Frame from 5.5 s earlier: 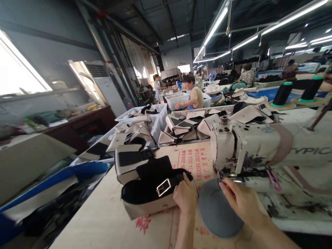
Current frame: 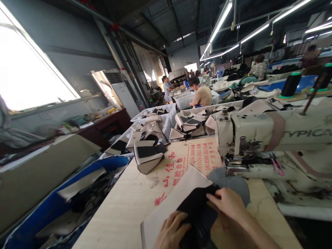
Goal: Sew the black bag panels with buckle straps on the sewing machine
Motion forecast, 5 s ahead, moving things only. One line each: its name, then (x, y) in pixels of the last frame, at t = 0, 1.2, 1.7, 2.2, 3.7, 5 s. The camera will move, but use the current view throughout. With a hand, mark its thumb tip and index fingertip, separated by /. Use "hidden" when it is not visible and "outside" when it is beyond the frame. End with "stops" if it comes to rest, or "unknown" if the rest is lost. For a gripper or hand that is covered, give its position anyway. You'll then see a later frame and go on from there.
black and beige bag panel with buckle strap: (184, 207) (248, 216) (241, 203) (237, 207) (228, 197) (230, 207)
right hand: (207, 195)/(216, 207) (269, 204)/(251, 201) (267, 215)/(246, 198) (263, 205)/(237, 182) (239, 189)/(233, 187) (234, 182)/(229, 179)

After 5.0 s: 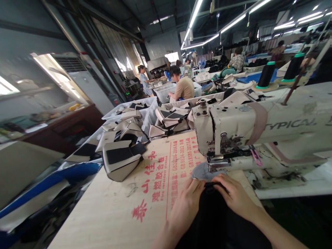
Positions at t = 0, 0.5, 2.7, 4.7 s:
black and beige bag panel with buckle strap: (213, 218) (215, 216) (176, 192) (174, 192)
left hand: (203, 192)/(210, 185) (199, 189)/(205, 182) (214, 161)/(201, 169) (207, 159)/(200, 167)

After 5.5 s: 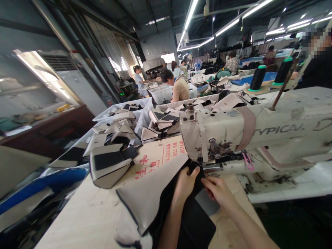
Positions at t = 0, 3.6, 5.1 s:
black and beige bag panel with buckle strap: (163, 206) (166, 201) (185, 220)
left hand: (199, 168)/(192, 177) (196, 162)/(194, 168) (167, 208)/(162, 211)

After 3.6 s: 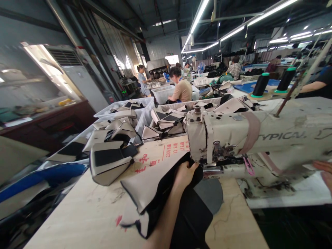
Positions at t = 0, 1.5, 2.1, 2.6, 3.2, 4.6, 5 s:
black and beige bag panel with buckle strap: (166, 201) (184, 220) (186, 228) (172, 229) (155, 212) (200, 218) (203, 219)
small metal thread snips: hidden (249, 215) (200, 174) hidden hidden hidden hidden
left hand: (197, 163)/(195, 170) (167, 208)/(163, 210) (177, 207)/(183, 198) (165, 218)/(177, 204) (134, 185)/(141, 170) (182, 183)/(185, 182) (196, 175)/(198, 179)

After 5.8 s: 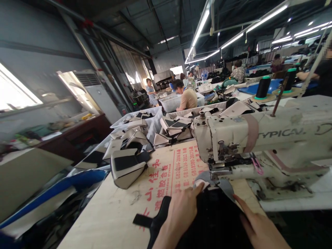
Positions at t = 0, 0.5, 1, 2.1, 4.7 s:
black and beige bag panel with buckle strap: (207, 218) (207, 214) (211, 209) (212, 208) (181, 190)
left hand: (195, 199)/(204, 185) (207, 188)/(212, 183) (209, 186)/(211, 182) (209, 182)/(211, 185) (212, 173)/(203, 171)
right hand: (243, 217)/(233, 197) (219, 187)/(213, 179) (218, 188)/(215, 190) (217, 184)/(211, 184) (212, 173)/(209, 173)

